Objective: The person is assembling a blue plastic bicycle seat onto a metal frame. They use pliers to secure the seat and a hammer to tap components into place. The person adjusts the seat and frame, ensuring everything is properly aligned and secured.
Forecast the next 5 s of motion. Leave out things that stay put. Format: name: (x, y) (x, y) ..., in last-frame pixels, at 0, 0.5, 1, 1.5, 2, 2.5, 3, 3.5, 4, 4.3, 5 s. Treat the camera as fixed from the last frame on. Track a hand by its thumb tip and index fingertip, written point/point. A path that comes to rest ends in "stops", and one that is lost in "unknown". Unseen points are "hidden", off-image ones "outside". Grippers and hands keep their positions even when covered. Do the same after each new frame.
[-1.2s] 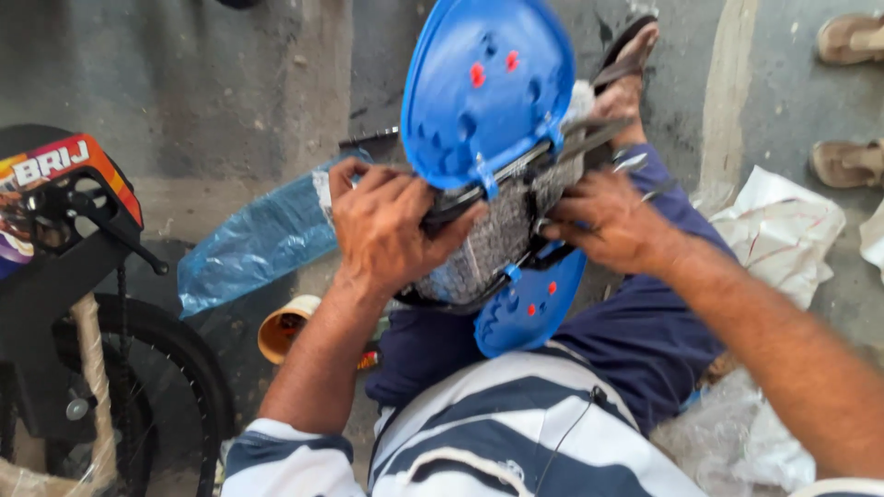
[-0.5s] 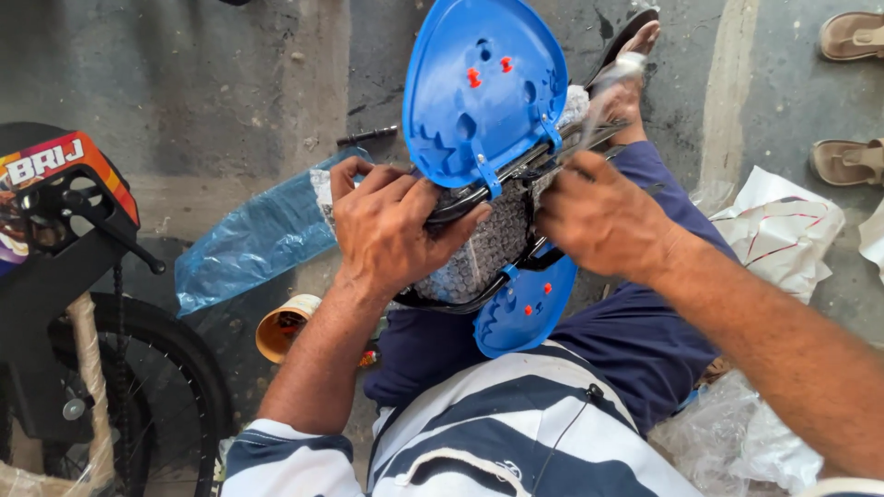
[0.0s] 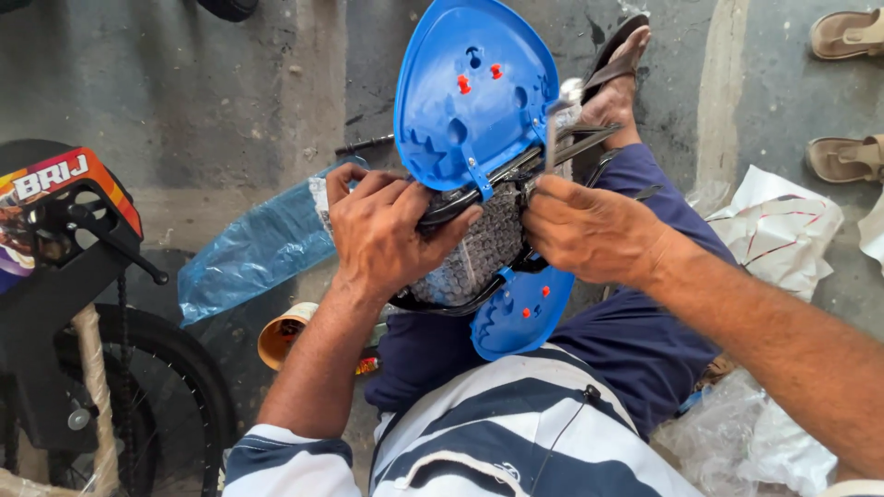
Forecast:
black metal seat frame with wrapped cushion and blue plastic side panels: (479, 228) (483, 223) (481, 224) (482, 221) (495, 220) (489, 207) (486, 222) stops
silver socket wrench: (552, 149) (589, 140) (601, 159) (585, 192) (602, 202) (592, 181) (597, 155) (584, 146) (571, 146) (590, 198) (589, 196)
right hand: (557, 230)/(556, 226) (563, 230)/(559, 230) (550, 242)/(551, 227) (539, 239)/(540, 225) (546, 232)/(553, 220) (534, 224)/(540, 212) (544, 236)/(547, 223) (556, 234)/(563, 234) (556, 234)/(559, 231) (529, 235)/(537, 227) (531, 237)/(537, 223)

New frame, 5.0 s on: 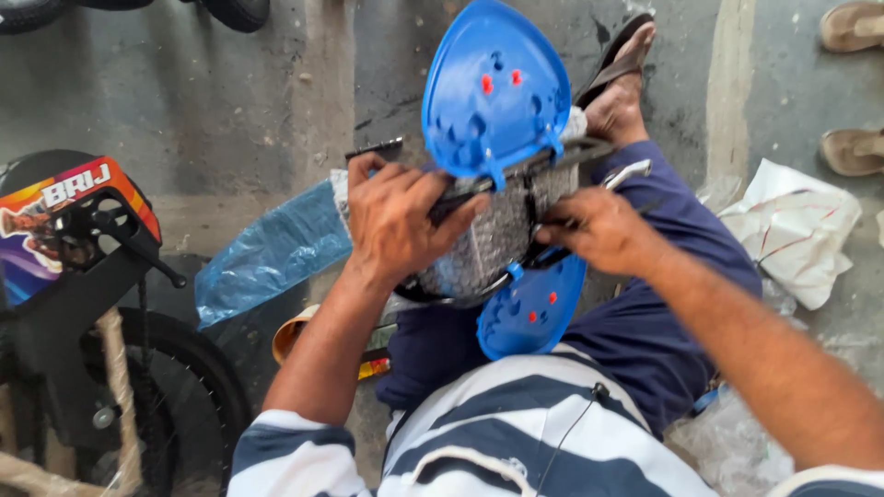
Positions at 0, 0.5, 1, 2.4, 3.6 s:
black metal seat frame with wrapped cushion and blue plastic side panels: (495, 221) (490, 225) (488, 224) (459, 183) (449, 238)
silver socket wrench: (595, 196) (606, 218) (593, 218) (669, 313) (652, 290)
left hand: (483, 206)/(443, 198) (484, 204)/(445, 192) (483, 201)/(448, 185) (403, 134)/(392, 116) (457, 184)/(440, 139)
right hand: (538, 237)/(544, 223) (544, 204)/(549, 193) (530, 188)/(549, 198) (622, 301)/(624, 287) (638, 301)/(657, 274)

